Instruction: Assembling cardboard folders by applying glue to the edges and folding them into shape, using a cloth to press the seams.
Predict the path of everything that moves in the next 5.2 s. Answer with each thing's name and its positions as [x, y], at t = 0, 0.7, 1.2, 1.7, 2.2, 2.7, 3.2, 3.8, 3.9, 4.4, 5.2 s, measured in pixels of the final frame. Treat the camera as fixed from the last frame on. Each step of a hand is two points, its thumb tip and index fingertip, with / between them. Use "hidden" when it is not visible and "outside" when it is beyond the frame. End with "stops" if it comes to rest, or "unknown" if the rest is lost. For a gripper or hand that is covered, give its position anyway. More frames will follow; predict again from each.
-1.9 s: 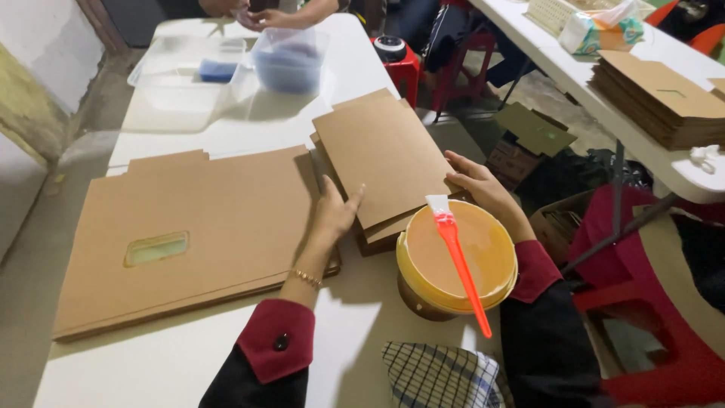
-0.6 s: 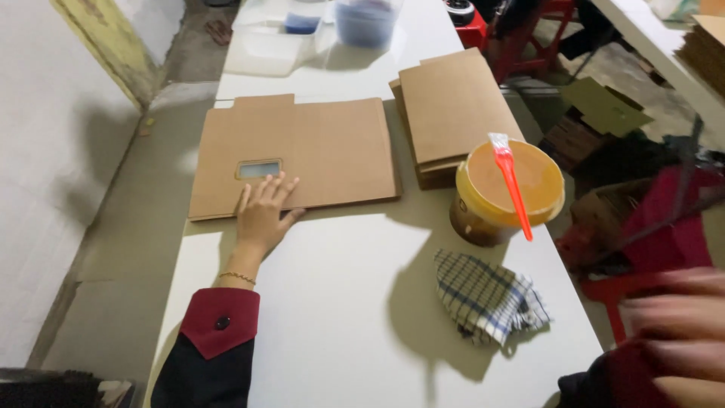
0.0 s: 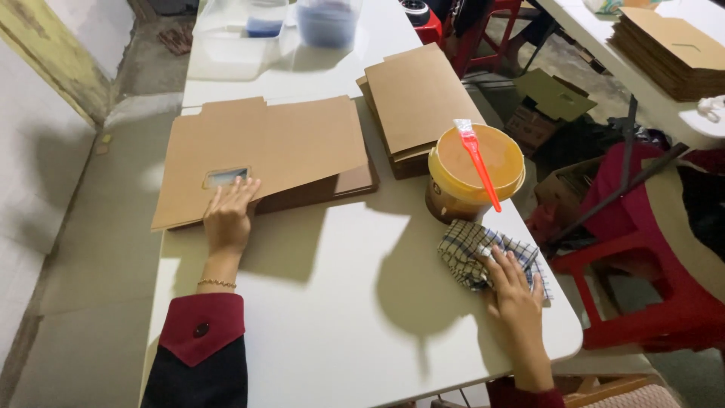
brown cardboard folder sheet with window: [266, 156] [324, 395] outside outside outside [276, 375] [297, 306] [299, 280] [297, 271] outside outside
brown cardboard folder sheet with window: hidden [322, 391] outside outside outside [277, 371] [296, 311] [298, 283] [296, 274] outside [328, 406]
left hand: [239, 196]/[257, 182] outside outside outside outside outside outside outside/[179, 400] outside/[191, 391] outside outside
right hand: [488, 291]/[482, 255] [433, 382]/[432, 345] outside outside/[422, 375] outside/[430, 386] [427, 399]/[433, 373] [410, 338]/[416, 297] [404, 317]/[408, 282] [396, 324]/[401, 285] [424, 399]/[417, 369] [418, 373]/[376, 358]

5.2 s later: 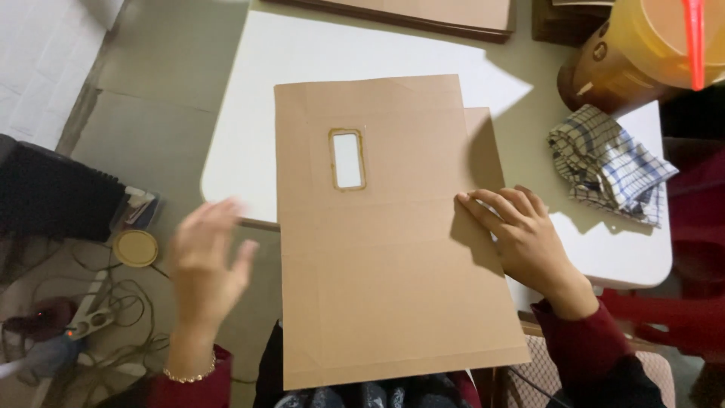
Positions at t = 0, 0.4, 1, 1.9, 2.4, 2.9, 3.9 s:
brown cardboard folder sheet with window: [391, 227] [388, 218] [377, 126] [379, 129] [375, 130] [379, 129] [401, 189]
brown cardboard folder sheet with window: [391, 227] [388, 218] [377, 126] [379, 129] [375, 130] [379, 129] [401, 189]
left hand: [249, 243]/[243, 208] [287, 220]/[301, 211] [294, 167]/[265, 119] [368, 166]/[348, 121] [443, 207]/[443, 160] [331, 185]/[297, 141] [393, 288]/[411, 281]
right hand: [497, 229]/[461, 199] [476, 213]/[459, 199] [443, 151]/[480, 148] [394, 232]/[416, 173] [427, 228]/[448, 174] [429, 222]/[450, 171] [532, 286]/[517, 242]

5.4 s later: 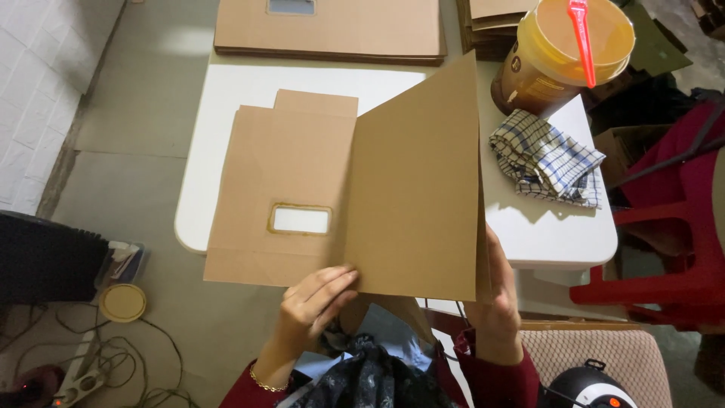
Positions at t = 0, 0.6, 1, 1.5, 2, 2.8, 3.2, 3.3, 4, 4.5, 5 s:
brown cardboard folder sheet with window: [353, 198] [331, 196] [330, 196] [347, 198] [361, 192] [304, 179] [298, 167] [298, 160] [296, 159] [307, 161] [308, 156]
brown cardboard folder sheet with window: [360, 198] [388, 196] [386, 195] [402, 192] [361, 192] [304, 179] [298, 167] [298, 160] [296, 159] [307, 161] [308, 156]
left hand: [351, 293]/[353, 275] [301, 282]/[271, 256] [295, 287]/[276, 257] [331, 291]/[326, 243] [371, 283]/[380, 242] [351, 263]/[341, 241] [319, 264]/[259, 259] [315, 256]/[225, 234] [382, 242]/[357, 188] [299, 295]/[261, 257] [282, 269]/[256, 248]
right hand: [503, 301]/[480, 222] [422, 270]/[426, 253] [429, 264]/[425, 260] [418, 274]/[420, 269] [392, 273]/[386, 248] [343, 286]/[335, 205] [337, 259]/[320, 207] [339, 251]/[320, 202] [379, 172]/[384, 123] [395, 157]/[407, 104] [397, 160]/[404, 113]

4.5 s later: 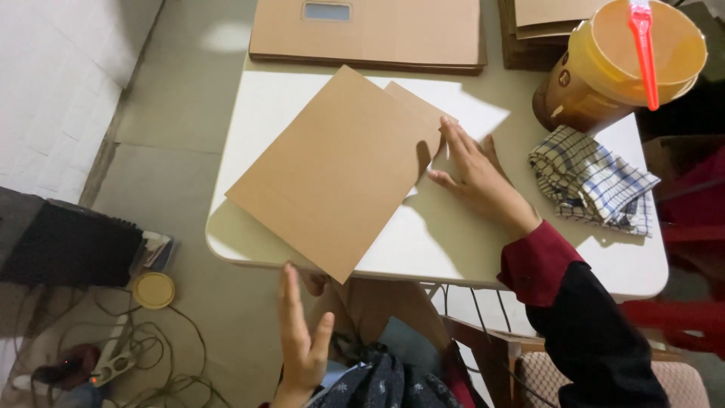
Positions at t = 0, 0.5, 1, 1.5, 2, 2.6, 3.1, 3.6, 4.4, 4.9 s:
brown cardboard folder sheet with window: [338, 172] [340, 170] [342, 187] [386, 188] [353, 212] [347, 209] [345, 207] [349, 214] hidden hidden
brown cardboard folder sheet with window: [338, 172] [340, 170] [356, 188] [395, 201] [354, 214] [348, 212] [346, 211] [351, 218] [418, 209] [383, 10]
left hand: [326, 312]/[289, 271] [310, 284]/[285, 262] [335, 296]/[326, 278] [319, 281]/[355, 260] [344, 344]/[348, 338] [369, 355]/[366, 342] [372, 357]/[376, 341] [367, 374]/[384, 354] unknown
right hand: [429, 173]/[444, 117] [430, 175]/[440, 126] [427, 177]/[453, 113] [466, 154]/[550, 92] [474, 274]/[466, 273] [445, 286]/[450, 288] [472, 289]/[481, 286] [450, 312]/[444, 293] [494, 256]/[489, 227] [439, 65]/[446, 59]

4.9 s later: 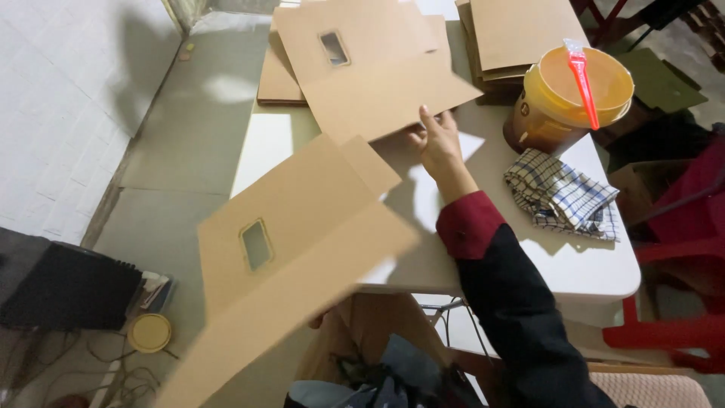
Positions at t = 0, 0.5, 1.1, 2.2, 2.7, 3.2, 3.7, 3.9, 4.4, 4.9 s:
brown cardboard folder sheet with window: hidden [338, 274] [366, 238] [362, 213] [402, 217] [401, 222] [394, 200] [389, 191] [388, 182] [390, 179]
brown cardboard folder sheet with window: [374, 66] [375, 89] [375, 89] [375, 89] [375, 89] [375, 89] [375, 89] hidden hidden hidden
right hand: [423, 107]/[429, 102] [425, 128]/[408, 129] [456, 243]/[463, 194] [437, 254]/[453, 194] [474, 235]/[482, 237] [482, 297]/[470, 278] [461, 303]/[469, 286] [457, 281]/[459, 277] [450, 269]/[454, 268] [445, 271]/[454, 265]

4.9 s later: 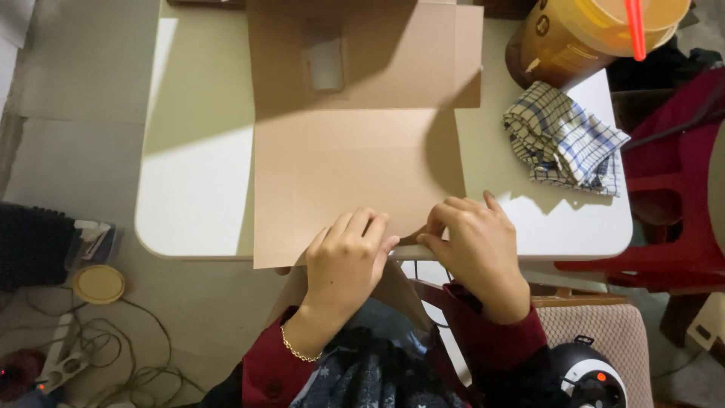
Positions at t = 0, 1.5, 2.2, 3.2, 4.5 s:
left hand: [393, 240]/[383, 220] [372, 254]/[364, 225] [352, 245]/[347, 216] [389, 287]/[364, 225] [308, 227]/[301, 188]
right hand: [424, 241]/[434, 235] [397, 287]/[423, 234] [321, 323]/[354, 249] [389, 289]/[423, 234] [317, 296]/[335, 232]

